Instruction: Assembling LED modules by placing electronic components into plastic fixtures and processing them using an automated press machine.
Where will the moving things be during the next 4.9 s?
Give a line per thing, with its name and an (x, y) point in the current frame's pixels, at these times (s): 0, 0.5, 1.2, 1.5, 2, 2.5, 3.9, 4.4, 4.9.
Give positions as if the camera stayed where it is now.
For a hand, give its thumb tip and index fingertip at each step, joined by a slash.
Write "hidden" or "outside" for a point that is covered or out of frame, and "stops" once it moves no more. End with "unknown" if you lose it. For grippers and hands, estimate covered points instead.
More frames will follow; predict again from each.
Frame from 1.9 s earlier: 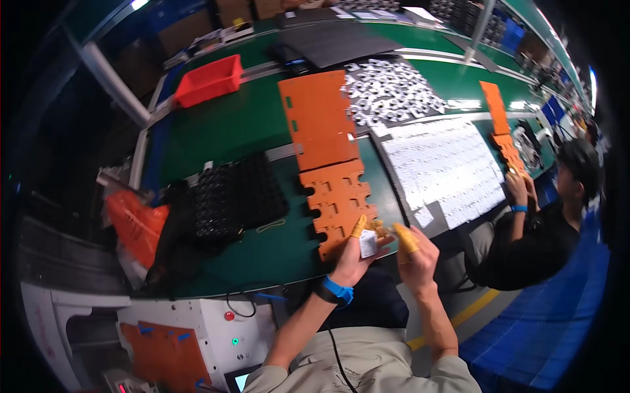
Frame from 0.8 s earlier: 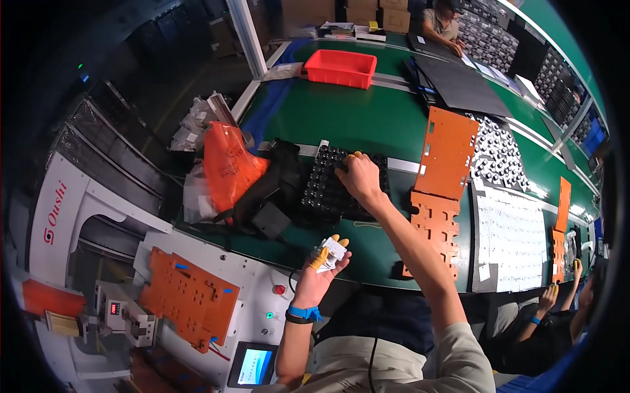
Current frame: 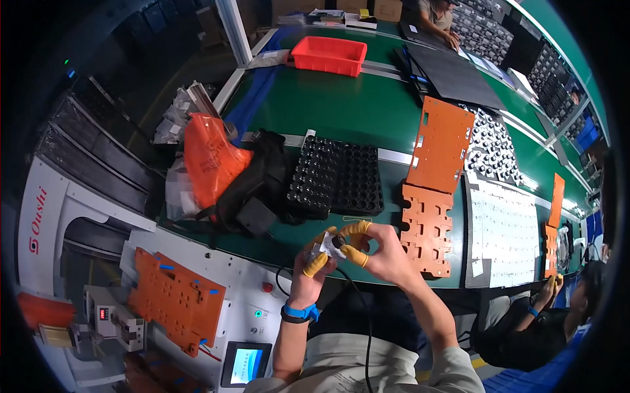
stack of white LED boards: (319, 255) (325, 272) (347, 270) (358, 266) (389, 267) (389, 270) (336, 264) (349, 263) (348, 267)
white LED board: (332, 247) (346, 263) (368, 263) (381, 267) (402, 255) (448, 214) stops
small black lens: (339, 241) (350, 257) (371, 257) (382, 259) hidden hidden hidden hidden hidden
small black lens: hidden hidden hidden hidden hidden hidden hidden (364, 243) (372, 261)
left hand: (317, 251)/(324, 233) (347, 271)/(336, 241) (365, 265)/(365, 246) (369, 259)/(376, 254) (400, 264)/(404, 240) (403, 266)/(402, 247) (330, 250)/(345, 245) (337, 248)/(356, 241) (357, 258)/(363, 243)
right hand: (343, 249)/(343, 235) (360, 266)/(354, 250) (385, 269)/(383, 260) (394, 264)/(392, 255) (402, 256)/(400, 257) (454, 213)/(450, 219) (327, 151)/(335, 145) (369, 250)/(372, 236) (381, 269)/(377, 253)

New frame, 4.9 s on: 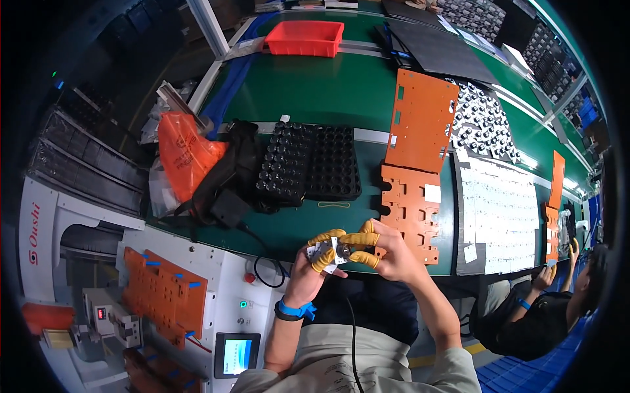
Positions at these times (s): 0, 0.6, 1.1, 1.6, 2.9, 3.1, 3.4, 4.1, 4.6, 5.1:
stack of white LED boards: (319, 256) (333, 255) (344, 249) (350, 250) (312, 262) (313, 256) (325, 258) (333, 262) (334, 263) (356, 252)
white LED board: (337, 252) (347, 254) (366, 245) (435, 217) stops
white LED board: hidden hidden hidden hidden hidden hidden hidden (343, 262) (352, 264) (378, 252)
small black lens: hidden hidden hidden hidden (304, 120) (316, 162) (339, 245) (345, 256) (353, 259) hidden
left hand: (327, 248)/(335, 231) (335, 246)/(344, 240) (362, 245)/(361, 232) (352, 237)/(360, 227) (304, 252)/(316, 245) (306, 248)/(317, 240) (317, 239)/(336, 230) (331, 248)/(340, 242) (342, 250)/(348, 243) (374, 247)/(371, 240)
right hand: (353, 259)/(348, 241) (366, 256)/(372, 249) (366, 257)/(371, 243) (439, 220)/(437, 228) (303, 125)/(308, 117) (311, 184)/(311, 169) (347, 254)/(346, 236) (355, 264)/(353, 247) (361, 266)/(359, 253) (375, 258)/(383, 248)

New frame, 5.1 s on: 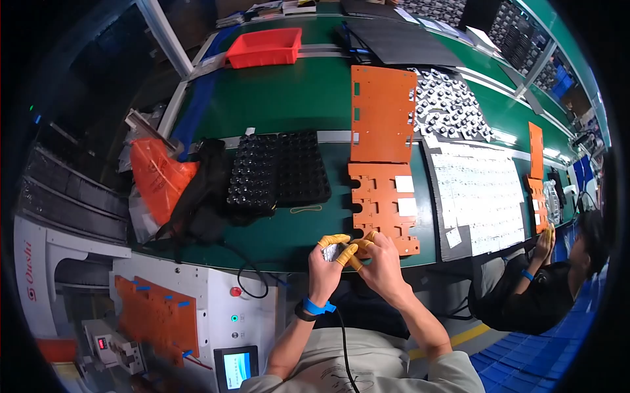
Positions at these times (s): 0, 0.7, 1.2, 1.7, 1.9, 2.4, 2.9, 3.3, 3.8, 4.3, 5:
stack of white LED boards: (333, 253) (322, 257) (285, 269) (284, 266) (270, 266) (256, 272) (244, 286) (258, 290) (272, 293) (303, 285) (331, 263)
white LED board: (353, 250) (407, 230) stops
white LED board: hidden hidden hidden hidden hidden hidden (255, 271) (264, 271) (282, 279) (315, 269) (355, 252)
small black lens: hidden hidden hidden hidden hidden hidden (264, 268) (274, 271) (291, 276) (320, 265) (356, 246)
left hand: (350, 246)/(347, 239) (321, 247)/(332, 238) (279, 253)/(300, 241) (271, 257)/(296, 249) (264, 258)/(285, 250) (255, 267)/(265, 255) (270, 280)/(248, 255) (282, 279)/(256, 260) (295, 282)/(273, 263) (321, 276)/(307, 260) (351, 257)/(349, 242)
right hand: (353, 256)/(359, 245) (415, 228)/(422, 235) (296, 274)/(296, 250) (291, 278)/(277, 249) (274, 271)/(265, 243) (242, 202)/(256, 195) (274, 273)/(268, 260) (280, 279)/(282, 267) (300, 286)/(298, 270) (329, 275)/(327, 263) (361, 257)/(363, 240)

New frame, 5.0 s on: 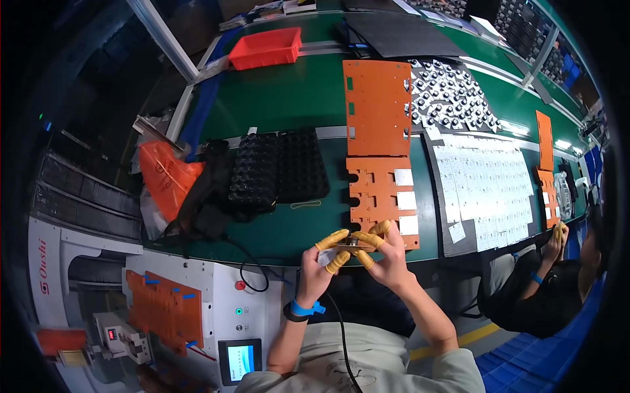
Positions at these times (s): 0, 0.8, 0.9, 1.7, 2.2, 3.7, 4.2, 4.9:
stack of white LED boards: (327, 257) hidden hidden (303, 251) (275, 278) (270, 277) (289, 272) (315, 268)
white LED board: (349, 247) (351, 179) (350, 179) (357, 178) stops
white LED board: hidden hidden hidden hidden hidden (284, 266) (301, 270) (342, 260)
small black lens: hidden hidden hidden hidden hidden (286, 262) (301, 261) (342, 256)
left hand: (346, 252)/(345, 237) (341, 179)/(336, 178) (340, 179)/(336, 178) (299, 235)/(315, 224) (256, 267)/(284, 261) (275, 271)/(286, 245) (288, 265)/(303, 248) (335, 263)/(337, 253)
right hand: (357, 251)/(357, 235) (379, 262)/(381, 245) (380, 264)/(382, 247) (349, 244)/(347, 229) (250, 192)/(257, 183) (294, 268)/(296, 260) (307, 269)/(305, 251) (342, 265)/(339, 248)

